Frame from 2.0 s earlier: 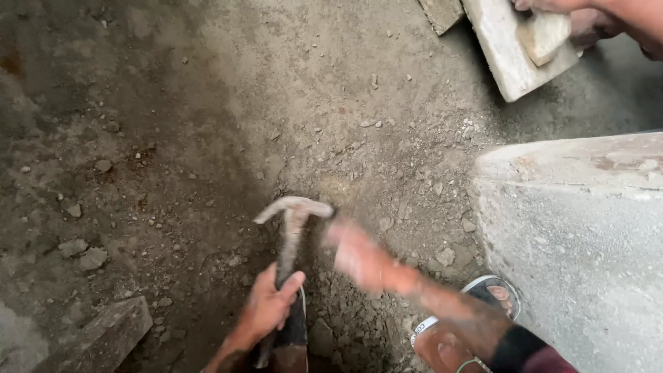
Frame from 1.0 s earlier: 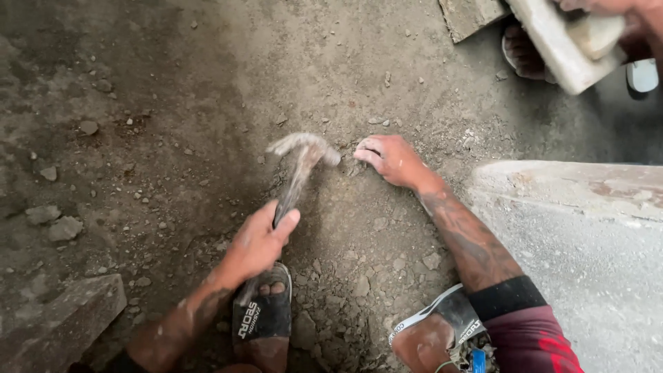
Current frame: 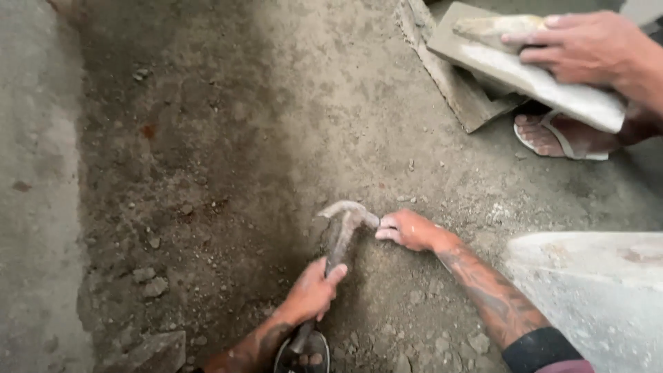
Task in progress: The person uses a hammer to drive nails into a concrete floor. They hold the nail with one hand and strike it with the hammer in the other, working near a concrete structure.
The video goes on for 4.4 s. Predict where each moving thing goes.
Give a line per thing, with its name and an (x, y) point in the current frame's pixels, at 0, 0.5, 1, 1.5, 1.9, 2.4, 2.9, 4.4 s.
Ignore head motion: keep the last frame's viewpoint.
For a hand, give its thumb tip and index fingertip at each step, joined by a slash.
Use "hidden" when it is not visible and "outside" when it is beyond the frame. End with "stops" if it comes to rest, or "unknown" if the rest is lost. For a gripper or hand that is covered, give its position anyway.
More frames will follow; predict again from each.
claw hammer: (340, 247) (328, 231) (342, 248) (340, 244) (329, 236) (350, 257) (331, 242) (319, 237)
left hand: (344, 266)/(335, 278) (333, 253)/(326, 269) (347, 271)/(345, 286) (342, 264)/(337, 282) (335, 254)/(334, 276) (353, 278)/(349, 297) (335, 259)/(332, 279) (331, 251)/(331, 271)

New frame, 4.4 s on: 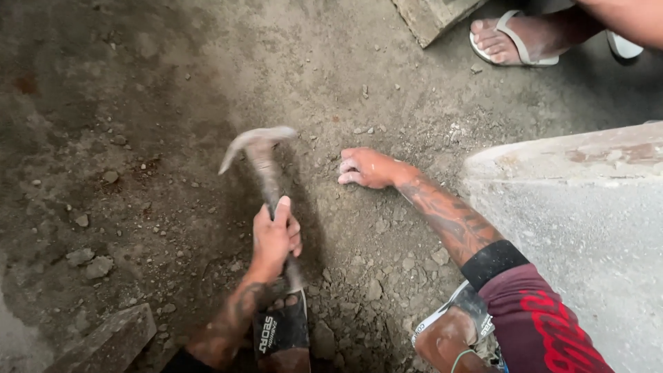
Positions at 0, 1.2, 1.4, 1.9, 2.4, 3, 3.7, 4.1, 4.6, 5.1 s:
claw hammer: (269, 184) (317, 211) (291, 192) (297, 203) (278, 221) (337, 222) (332, 227) (293, 224) (331, 236) (301, 228)
long metal nail: (340, 169) (353, 176) (350, 177) (353, 177) hidden hidden hidden hidden hidden hidden
left hand: (285, 197)/(288, 218) (322, 227)/(319, 249) (303, 209)/(305, 235) (316, 217)/(313, 238) (292, 237)/(294, 252) (345, 246)/(333, 262) (333, 242)/(324, 270) (297, 241)/(289, 264) (332, 256)/(327, 268) (311, 256)/(298, 262)
right hand: (338, 185)/(352, 179) (350, 186)/(356, 183) (350, 188)/(355, 183) (350, 190)/(358, 184) (360, 208)/(358, 192) (398, 201)/(390, 197) (389, 198)/(383, 183) (415, 188)/(412, 171) (384, 239)/(376, 236) (426, 222)/(409, 215)

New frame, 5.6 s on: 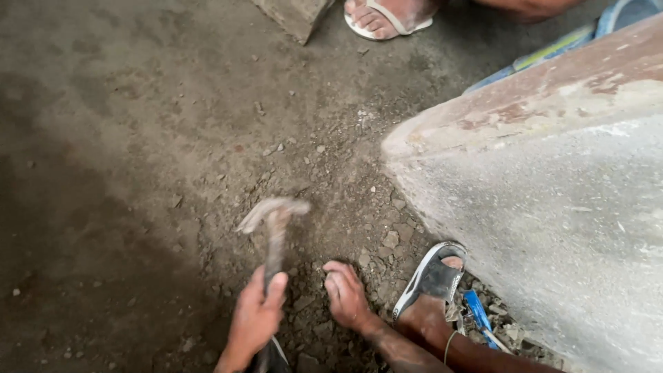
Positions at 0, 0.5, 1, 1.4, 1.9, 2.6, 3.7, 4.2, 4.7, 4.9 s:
claw hammer: (275, 249) (335, 212) (339, 203) (338, 201) (340, 214) (333, 194) (265, 244) (274, 240) (276, 264) (293, 286)
long metal nail: hidden hidden hidden hidden hidden hidden hidden (318, 217) (316, 204) (315, 202)
left hand: (281, 277)/(283, 271) (335, 232)/(332, 248) (341, 225)/(337, 236) (339, 223)/(337, 232) (341, 234)/(335, 248) (340, 219)/(334, 233) (272, 272)/(265, 283) (265, 269)/(260, 266) (247, 274)/(241, 274) (261, 294)/(257, 291)
right hand: (331, 280)/(326, 278) (329, 277)/(327, 274) (330, 275)/(326, 275) (331, 276)/(328, 272) (330, 273)/(327, 271) (330, 273)/(327, 272) (333, 219)/(328, 212) (323, 213)/(311, 208) stops

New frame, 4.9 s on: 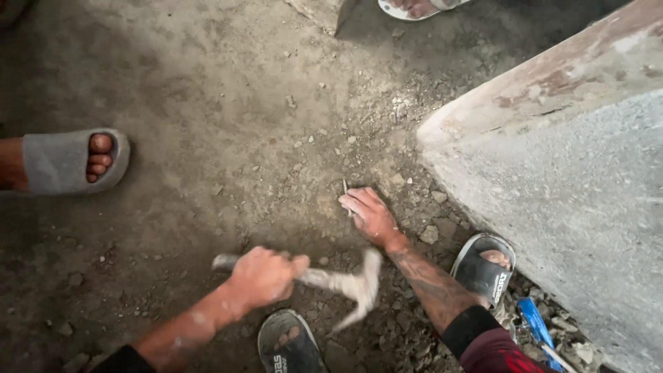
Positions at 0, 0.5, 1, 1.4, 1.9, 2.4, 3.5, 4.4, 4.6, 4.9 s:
claw hammer: (319, 278) (309, 248) (319, 276) (307, 236) (316, 263) (305, 228) (313, 248) (305, 218) (304, 242) (299, 246)
long metal nail: (347, 196) (347, 192) (348, 189) (348, 184) (347, 184) (347, 173) (358, 197) (372, 178) (372, 178) (364, 190)
left hand: (288, 283)/(286, 280) (285, 268)/(280, 260) (294, 270)/(293, 262) (286, 249)/(281, 238) (291, 271)/(283, 258) (281, 245)/(277, 233) (287, 269)/(282, 256) (281, 232)/(280, 224) (278, 252)/(280, 235) (274, 259)/(277, 242)
right hand: (352, 211)/(343, 198) (348, 206)/(343, 197) (350, 201)/(341, 193) (348, 198)/(345, 190) (348, 198)/(341, 187) (348, 190)/(342, 182) (355, 215)/(353, 204) (364, 193)/(354, 187) (355, 199)/(353, 195) (364, 194)/(367, 192)

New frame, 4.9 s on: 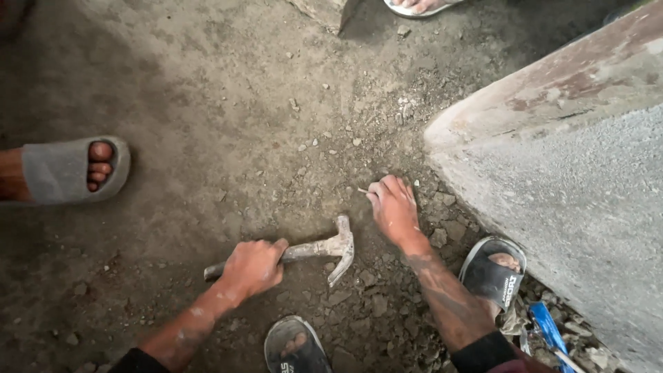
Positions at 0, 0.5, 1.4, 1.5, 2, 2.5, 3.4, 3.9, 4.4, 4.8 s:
claw hammer: (302, 251) (301, 255) (318, 227) (321, 244) (316, 234) (322, 240) (316, 223) (328, 247) (312, 209) (318, 219)
long metal nail: (368, 193) (364, 182) (361, 175) (361, 175) (362, 173) (362, 168) stops
left hand: (277, 265)/(280, 247) (273, 268)/(279, 247) (291, 243)/(289, 235) (293, 253)/(291, 246) (289, 238)/(280, 236) (288, 244)/(286, 234) (290, 235)/(279, 229) (296, 248)/(291, 239) (291, 229)/(285, 217) (291, 232)/(286, 221)
right hand: (368, 196)/(371, 194) (365, 194)/(363, 190) (360, 195)/(355, 186) (363, 194)/(354, 185) (363, 189)/(357, 179) (361, 184)/(359, 177) (357, 181)/(357, 172) (355, 178)/(355, 169) stops

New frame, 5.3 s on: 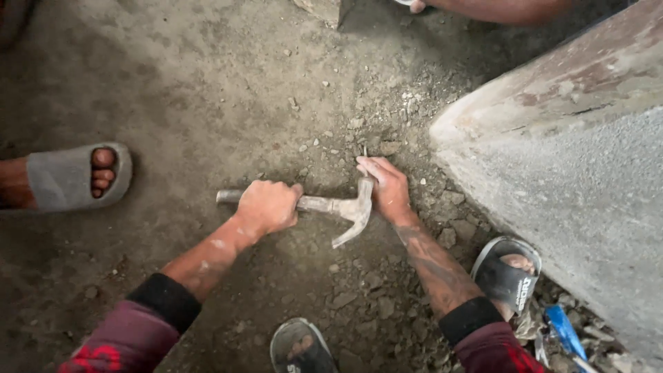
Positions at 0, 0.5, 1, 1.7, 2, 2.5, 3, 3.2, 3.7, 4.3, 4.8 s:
claw hammer: (316, 204) (318, 216) (323, 237) (326, 229) (323, 237) (317, 234) (318, 285) stops
long metal nail: (366, 159) (367, 156) (365, 157) (364, 160) (364, 157) (372, 157) (396, 138) (393, 143) (284, 190) (342, 134) (214, 267)
left hand: (290, 212)/(288, 199) (293, 224)/(290, 210) (293, 234)/(288, 223) (292, 232)/(298, 212) (292, 237)/(294, 218) (290, 250)/(284, 242) (289, 293)/(297, 281) (290, 293)/(297, 282) (288, 294)/(295, 282) (293, 297)/(295, 284) (302, 293)/(303, 267)
right hand: (360, 171)/(357, 163) (370, 164)/(362, 156) (368, 166)/(359, 160) (368, 164)/(360, 159) (366, 165)/(359, 156) (368, 161)/(371, 157) (404, 155)/(411, 150) (395, 164)/(396, 173) (314, 194)/(303, 196) (343, 146)/(344, 135) (245, 280)/(228, 264)

